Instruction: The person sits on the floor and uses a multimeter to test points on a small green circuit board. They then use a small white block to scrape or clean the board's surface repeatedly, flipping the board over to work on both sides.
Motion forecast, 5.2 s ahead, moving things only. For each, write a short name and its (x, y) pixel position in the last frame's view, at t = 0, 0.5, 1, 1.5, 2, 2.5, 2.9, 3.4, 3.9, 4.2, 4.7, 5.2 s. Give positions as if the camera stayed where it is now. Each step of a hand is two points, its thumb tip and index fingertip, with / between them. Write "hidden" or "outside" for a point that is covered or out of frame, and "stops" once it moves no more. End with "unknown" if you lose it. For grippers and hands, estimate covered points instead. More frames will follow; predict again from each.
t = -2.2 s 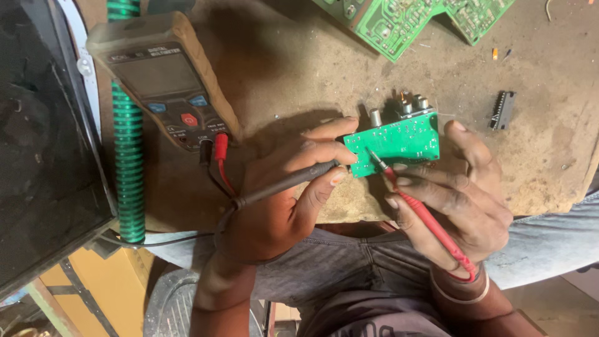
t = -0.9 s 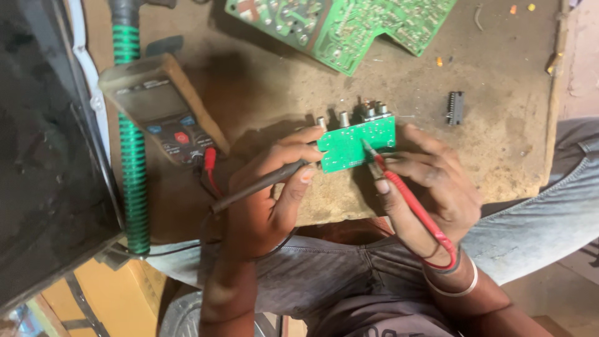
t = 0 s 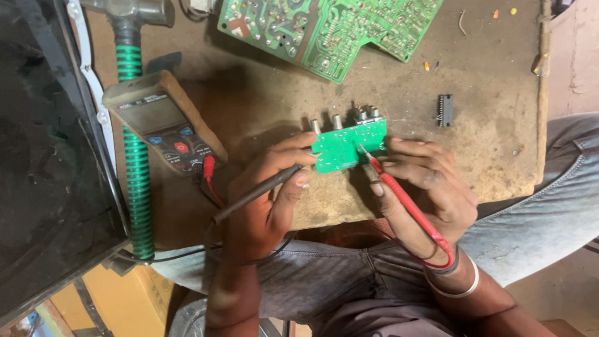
small green circuit board: (349, 146) (356, 144) (354, 145) (351, 142) (349, 141) (348, 139) (342, 138) (352, 127) stops
red multimeter probe: (404, 198) (385, 203) (383, 204) (433, 219) (389, 201) (403, 203) (441, 201) (419, 119) stops
black multimeter probe: (265, 188) (273, 192) (273, 196) (272, 196) (271, 197) (270, 194) (263, 195) (257, 201) (250, 197) (250, 194) (252, 196) (280, 179)
small white scraper piece: hidden hidden hidden hidden hidden hidden hidden (285, 177) (284, 168) (283, 162) (338, 149) (397, 135)
left hand: (304, 171)/(311, 157) (312, 178)/(316, 162) (309, 179)/(316, 166) (306, 173)/(312, 160) (306, 171)/(311, 160) (306, 170)/(311, 158) (292, 167)/(295, 155) (282, 167)/(284, 149) (274, 165)/(274, 151) (276, 164)/(276, 148) (278, 166)/(278, 152) (280, 161)/(281, 125)
right hand: (376, 178)/(389, 165) (357, 192)/(358, 177) (356, 193)/(355, 181) (391, 185)/(394, 180) (358, 185)/(371, 173) (374, 186)/(394, 174) (405, 171)/(427, 167) (429, 156)/(425, 147) (294, 194)/(292, 178) (298, 190)/(299, 167) (293, 178)/(302, 167) (413, 135)/(414, 131)

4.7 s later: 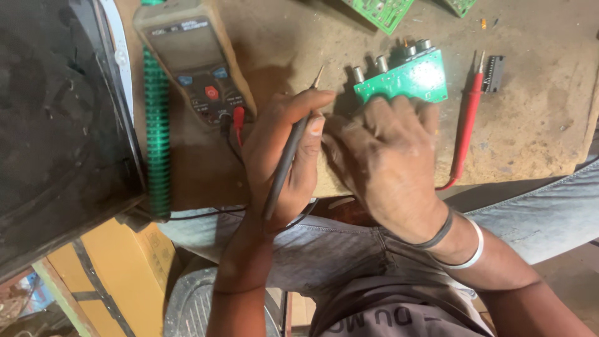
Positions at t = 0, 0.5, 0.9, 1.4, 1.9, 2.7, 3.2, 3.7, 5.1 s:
small green circuit board: (402, 82) (402, 82) (402, 82) (402, 82) (402, 82) (402, 98) (395, 108) stops
black multimeter probe: (291, 150) (321, 133) (326, 127) (326, 120) (328, 120) (308, 95) stops
small white scraper piece: (389, 104) (458, 91) (454, 99) (460, 92) (448, 91) (415, 98) (408, 106) (402, 110) (404, 112)
left hand: (322, 118)/(323, 103) (320, 117)/(329, 73) (307, 118)/(317, 58) (303, 128)/(311, 54) (305, 120)/(305, 54) (390, 137)/(370, 90) (391, 149)/(362, 113) (387, 151)/(363, 113) (386, 148)/(364, 109)
right hand: (327, 139)/(338, 127) (466, 98)/(467, 93) (450, 109)/(471, 99) (453, 107)/(468, 100) (441, 103)/(454, 96) (411, 118)/(427, 107) (397, 122)/(415, 119) (394, 127)/(408, 115) (405, 124)/(415, 116)

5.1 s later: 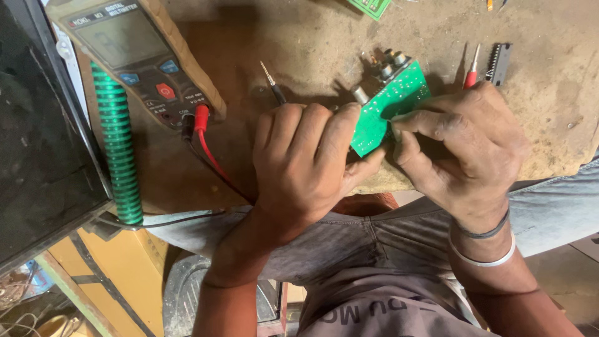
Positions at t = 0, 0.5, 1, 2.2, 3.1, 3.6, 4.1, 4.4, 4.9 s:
small green circuit board: (387, 107) (388, 105) (386, 107) (380, 110) (387, 114) (383, 113) (370, 124) (377, 121) (368, 104)
small white scraper piece: (392, 121) (394, 119) (390, 126) (437, 102) (453, 112) (442, 111) (422, 105) (412, 101) (395, 95)
left hand: (374, 152)/(348, 111) (372, 136)/(355, 102) (380, 146)/(350, 113) (383, 141)/(352, 112) (388, 147)/(356, 118) (399, 146)/(368, 115) (381, 141)/(384, 112) (392, 148)/(372, 78) (368, 128)/(354, 71)
right hand: (396, 125)/(407, 119) (394, 123)/(412, 117) (392, 126)/(405, 126) (451, 107)/(468, 99) (460, 123)/(504, 96) (441, 130)/(459, 118) (422, 135)/(440, 110) (427, 143)/(445, 121) (405, 101)/(421, 91)

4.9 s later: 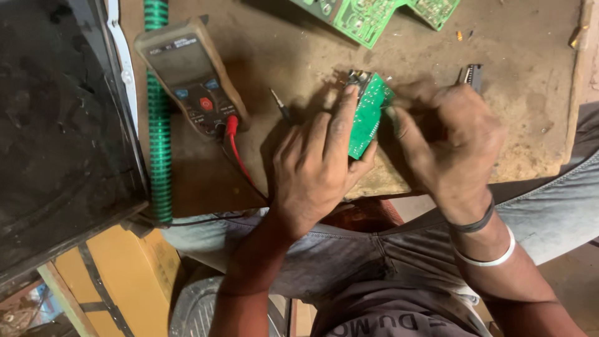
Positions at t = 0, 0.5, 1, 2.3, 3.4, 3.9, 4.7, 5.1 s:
small green circuit board: (367, 116) (371, 125) (370, 124) (376, 125) (375, 127) (375, 123) (368, 123) (375, 120)
small white scraper piece: (387, 107) (389, 113) (397, 114) (380, 140) (383, 129) (373, 121) (373, 116) (411, 114)
left hand: (369, 136)/(352, 86) (375, 144)/(358, 95) (368, 144)/(351, 96) (375, 153)/(365, 95) (381, 154)/(359, 97) (377, 151)/(360, 96) (373, 150)/(355, 94) (380, 150)/(357, 92)
right hand: (397, 111)/(407, 102) (397, 114)/(422, 95) (413, 107)/(451, 90) (393, 145)/(392, 135) (396, 137)/(391, 121) (382, 129)/(387, 121) (385, 117)/(388, 111) (424, 114)/(422, 106)

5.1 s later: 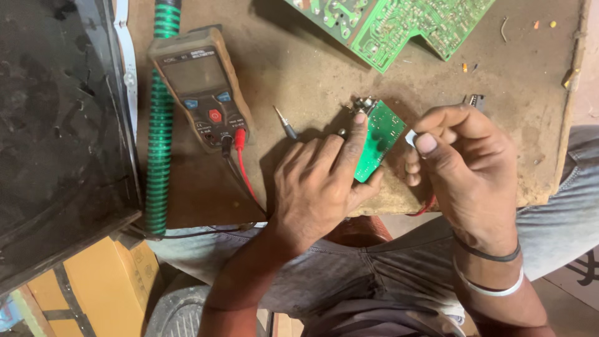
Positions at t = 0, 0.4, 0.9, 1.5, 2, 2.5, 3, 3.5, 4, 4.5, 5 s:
small green circuit board: (377, 140) (374, 144) (371, 142) (366, 144) (366, 143) (366, 144) (367, 145) (365, 145) (369, 144) (367, 140) (369, 138)
small white scraper piece: (412, 139) (376, 141) (373, 136) (366, 140) (365, 141) (391, 142) (423, 144) (447, 148) (414, 153) (366, 146) (366, 137)
left hand: (377, 169)/(363, 113) (374, 171)/(365, 116) (375, 174)/(363, 117) (367, 173)/(355, 126) (367, 168)/(354, 124) (370, 173)/(356, 128) (371, 168)/(352, 130) (369, 169)/(351, 131) (375, 170)/(352, 126) (368, 169)/(351, 123) (367, 183)/(354, 123)
right hand: (424, 140)/(422, 131) (385, 146)/(381, 135) (381, 136)/(380, 124) (377, 145)/(376, 136) (377, 150)/(370, 137) (371, 150)/(369, 133) (425, 144)/(422, 151) (460, 146)/(445, 137) (422, 161)/(420, 139) (374, 153)/(375, 137) (371, 147)/(381, 138)

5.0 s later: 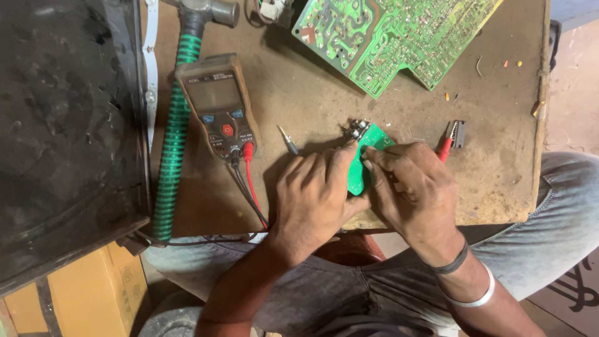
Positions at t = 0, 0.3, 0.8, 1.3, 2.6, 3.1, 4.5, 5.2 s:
small white scraper piece: (365, 156) (367, 158) (418, 155) (422, 155) (365, 158) stops
left hand: (366, 199)/(354, 144) (364, 197)/(355, 144) (372, 183)/(351, 145) (371, 186)/(352, 144) (365, 186)/(351, 142) stops
right hand: (370, 166)/(378, 157) (371, 168)/(378, 160) (433, 157)/(418, 151) (442, 152)/(418, 156) (371, 178)/(374, 164) (371, 181)/(370, 161) (371, 178)/(379, 166) (370, 191)/(369, 166)

